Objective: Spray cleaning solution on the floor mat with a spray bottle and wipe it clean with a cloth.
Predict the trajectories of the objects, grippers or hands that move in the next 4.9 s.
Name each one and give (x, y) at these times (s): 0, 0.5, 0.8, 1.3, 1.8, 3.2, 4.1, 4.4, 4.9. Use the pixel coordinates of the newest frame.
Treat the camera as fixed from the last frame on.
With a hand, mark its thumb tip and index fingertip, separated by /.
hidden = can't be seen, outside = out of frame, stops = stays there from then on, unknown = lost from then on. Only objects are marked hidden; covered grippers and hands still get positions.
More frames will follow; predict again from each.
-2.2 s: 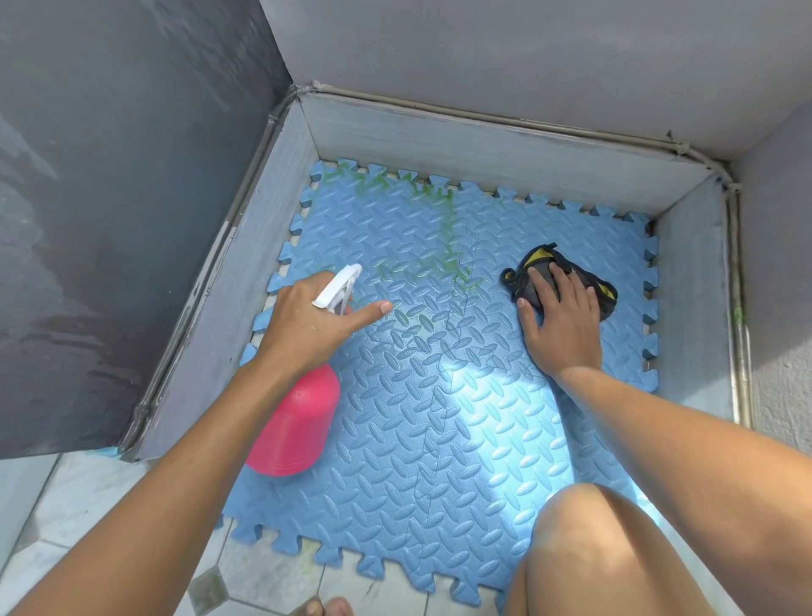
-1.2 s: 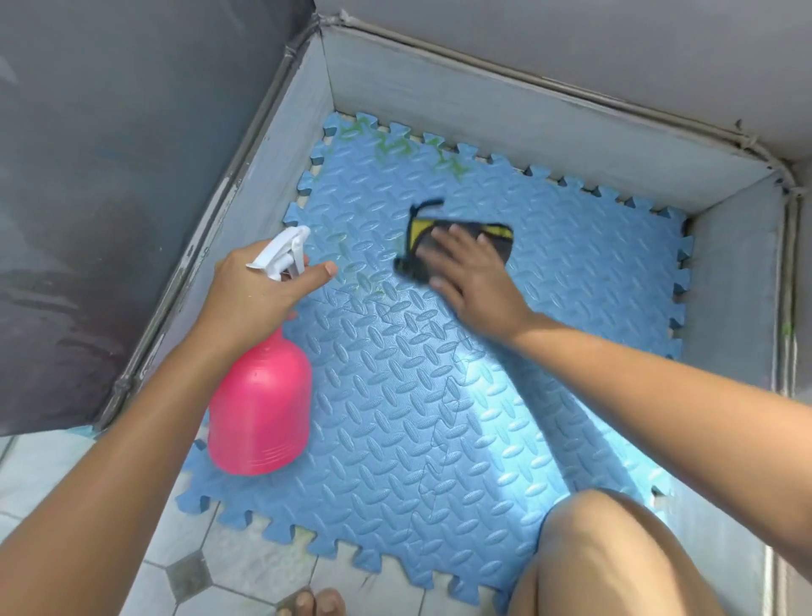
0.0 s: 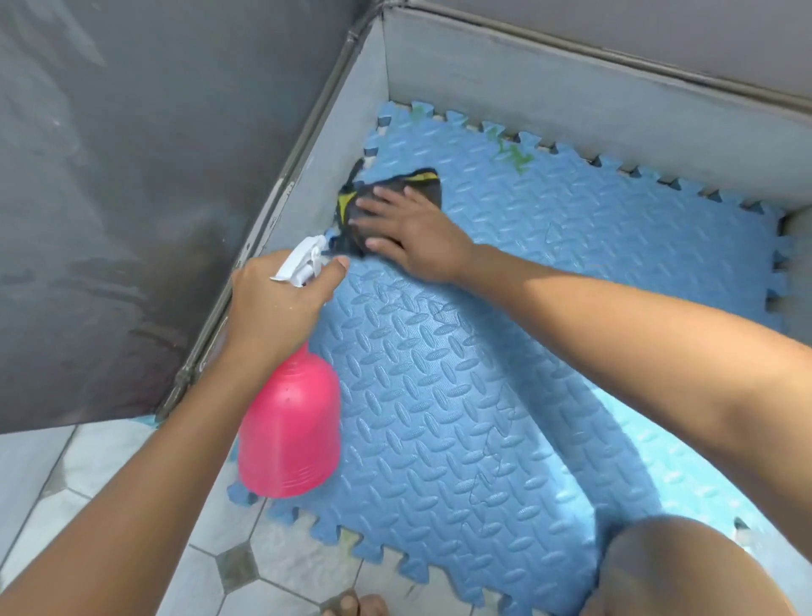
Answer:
pink spray bottle: (291, 404) (319, 322) (311, 323) (307, 318) (308, 322) (319, 351) (213, 485) (133, 466) (120, 428)
black and yellow cloth: (387, 207) (599, 204) (561, 170) (433, 139) (573, 167) (737, 223) (386, 259) (312, 325) (276, 424)
left hand: (342, 253)/(321, 284) (403, 181)/(365, 209) (384, 176)/(358, 197) (368, 177)/(359, 193) (375, 176)/(350, 184) (432, 258)/(395, 252) (323, 558)/(323, 542) (331, 570)/(322, 556) (348, 578)/(318, 557)
right hand: (370, 243)/(358, 225) (575, 224)/(573, 195) (536, 186)/(536, 160) (406, 163)/(406, 143) (561, 187)/(587, 163) (730, 256)/(746, 240) (397, 278)/(388, 250) (309, 364)/(305, 330) (303, 438)/(280, 418)

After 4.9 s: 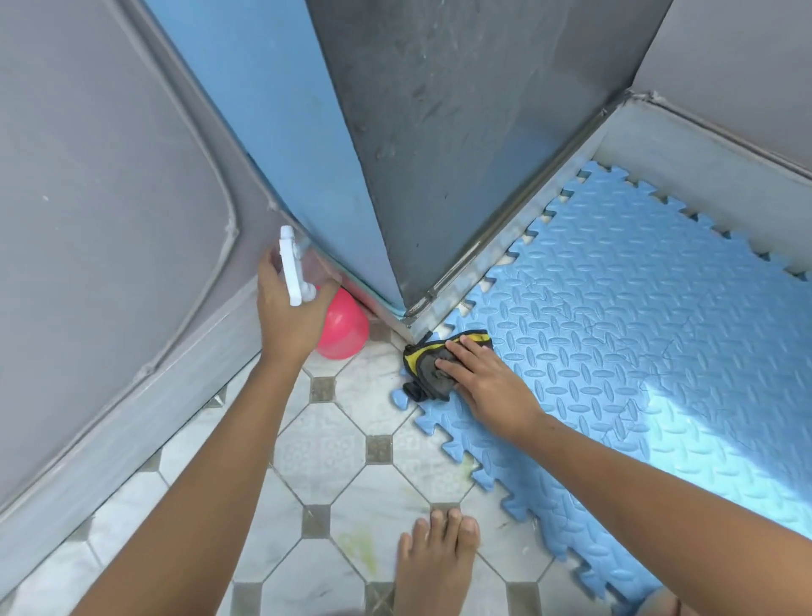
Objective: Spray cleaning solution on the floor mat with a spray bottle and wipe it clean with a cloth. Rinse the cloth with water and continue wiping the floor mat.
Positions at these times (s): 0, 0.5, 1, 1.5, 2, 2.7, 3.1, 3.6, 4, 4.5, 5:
pink spray bottle: (337, 323) (343, 305) (343, 305) (343, 305) (343, 305) (343, 305) (343, 305) (343, 305) (343, 305) hidden hidden
black and yellow cloth: (439, 363) (598, 269) outside outside outside outside outside (600, 336) (632, 309) outside (585, 203)
left hand: (459, 500)/(443, 473) (731, 146)/(700, 157) unknown
right hand: (457, 381)/(442, 360) (613, 247)/(591, 239) outside outside outside outside outside (622, 332)/(637, 312) (603, 339)/(608, 309) outside (567, 240)/(576, 195)

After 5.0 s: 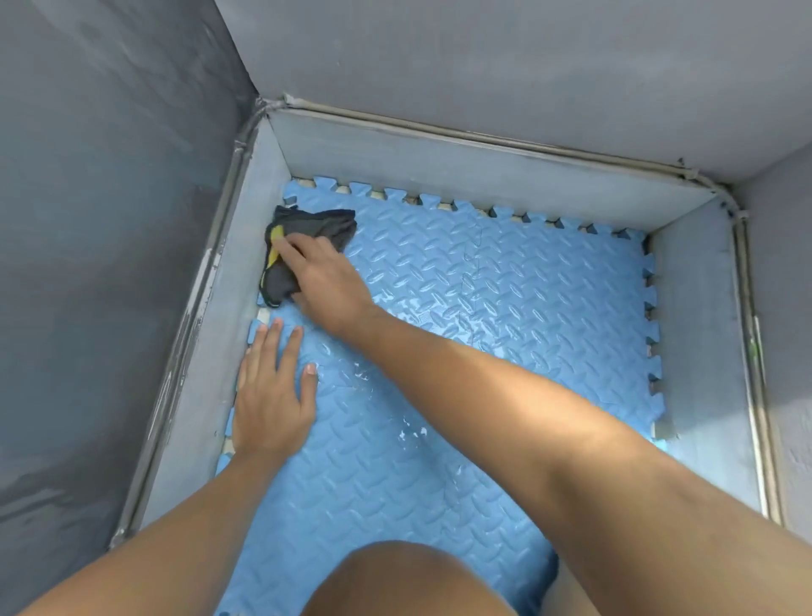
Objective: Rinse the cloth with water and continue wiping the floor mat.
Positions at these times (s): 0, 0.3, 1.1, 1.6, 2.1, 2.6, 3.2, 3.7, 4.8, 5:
black and yellow cloth: (302, 245) (434, 241) (423, 348) (594, 293) (559, 477) (480, 456) (569, 484) (575, 363) (414, 317) (278, 401)
left hand: (306, 365)/(291, 330) (306, 364)/(292, 328) (305, 365)/(290, 329) (306, 365)/(291, 329) (306, 363)/(291, 329) (306, 363)/(292, 329) (304, 362)/(291, 331) (306, 364)/(293, 331) (237, 535)/(231, 488) (237, 537)/(247, 500)
right hand: (309, 293)/(286, 240) (454, 264)/(443, 239) (445, 362)/(435, 358) (599, 338)/(591, 307) (604, 468)/(583, 457) (481, 506)/(463, 452) (581, 531)/(567, 497) (601, 382)/(611, 362) (390, 346)/(398, 315) (290, 450)/(275, 416)

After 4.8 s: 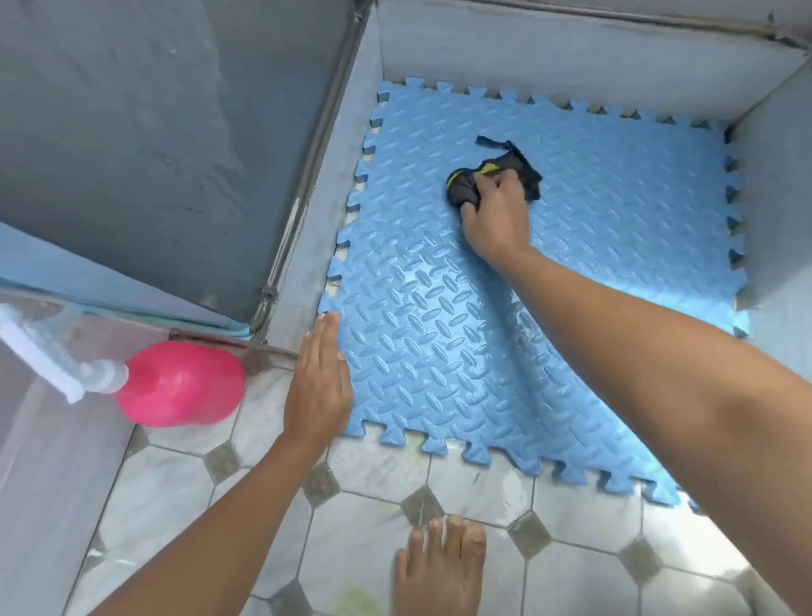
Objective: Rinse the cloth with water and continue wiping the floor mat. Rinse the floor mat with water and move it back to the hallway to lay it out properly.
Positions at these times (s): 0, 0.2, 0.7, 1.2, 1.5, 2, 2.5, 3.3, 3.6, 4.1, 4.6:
pink spray bottle: (167, 382) (167, 382) (167, 382) (167, 382) (167, 382) (167, 382) (144, 392) (51, 503) stops
black and yellow cloth: (495, 179) (374, 240) (575, 186) (473, 390) (633, 204) (377, 277) (278, 382) (128, 410) stops
blue foam floor mat: (533, 279) (533, 279) (533, 279) (533, 279) (533, 279) (533, 279) (533, 279) (533, 279) (555, 287) (571, 274) (491, 208)
left hand: (335, 354)/(332, 316) (335, 356)/(342, 333) (334, 358)/(342, 338) (335, 360)/(342, 339) (335, 360)/(342, 337) (308, 412)/(300, 410) (217, 387)/(126, 377) (269, 436)/(257, 443) (344, 370)/(308, 366) (282, 145)/(317, 261) outside/(214, 11)
right hand: (471, 208)/(478, 187) (382, 289)/(369, 261) (553, 224)/(557, 201) (521, 408)/(496, 397) (656, 229)/(662, 201) (404, 321)/(379, 292) (310, 393)/(295, 390) (287, 391)/(260, 402) (407, 314)/(386, 322) (480, 138)/(464, 146) unknown

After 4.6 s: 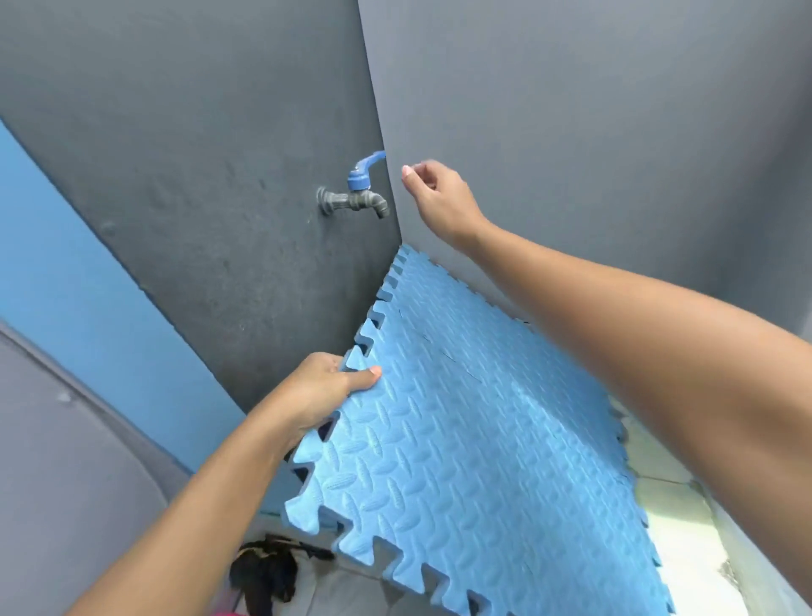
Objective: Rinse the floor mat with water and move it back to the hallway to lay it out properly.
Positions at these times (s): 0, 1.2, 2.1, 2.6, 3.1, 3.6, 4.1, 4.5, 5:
blue foam floor mat: (482, 445) (432, 446) (427, 441) (436, 431) (449, 424) (441, 430) (430, 408) (435, 388) (464, 276)
blue faucet handle: (364, 166) (364, 166) (364, 166) (364, 166) (364, 166) (364, 166) (373, 169) (363, 171) (348, 89)
left hand: (382, 373)/(375, 396) (353, 327)/(350, 353) (365, 351)/(342, 359) (367, 352)/(354, 359) (367, 351)/(348, 362) (366, 351)/(348, 362) (363, 349)/(352, 353) (361, 355)/(351, 354) (376, 254)/(373, 252)
right hand: (404, 172)/(403, 190) (410, 276)/(423, 272) (406, 299)/(425, 287) (513, 357)/(521, 368) (419, 465)/(430, 413) (502, 285)/(485, 307) (404, 150)/(417, 182) (375, 155)/(383, 191) (606, 154)/(524, 118)

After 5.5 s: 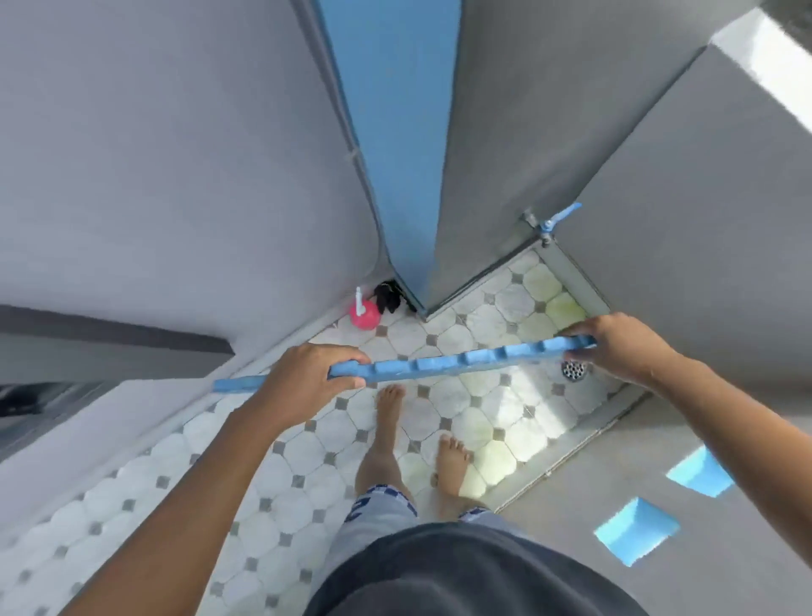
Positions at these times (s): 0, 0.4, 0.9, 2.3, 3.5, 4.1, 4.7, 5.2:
pink spray bottle: (364, 312) (364, 312) (364, 312) (364, 312) (366, 309) (341, 373) (419, 343) (795, 204)
black and yellow cloth: (388, 296) (388, 296) (388, 296) hidden (383, 305) (352, 326) (485, 300) outside
blue foam floor mat: (419, 367) (210, 508) (197, 601) (287, 475) (287, 475) (287, 475) (287, 475) hidden
left hand: (361, 383)/(366, 371) (170, 581)/(167, 562) outside (218, 549)/(204, 561) (366, 316)/(356, 310) (341, 376)/(325, 363) (423, 349)/(414, 312) outside
right hand: (567, 358)/(559, 340) (301, 393)/(289, 382) (190, 482)/(189, 488) (243, 465)/(236, 463) (389, 299)/(381, 296) (355, 312)/(362, 313) (491, 281)/(497, 280) outside

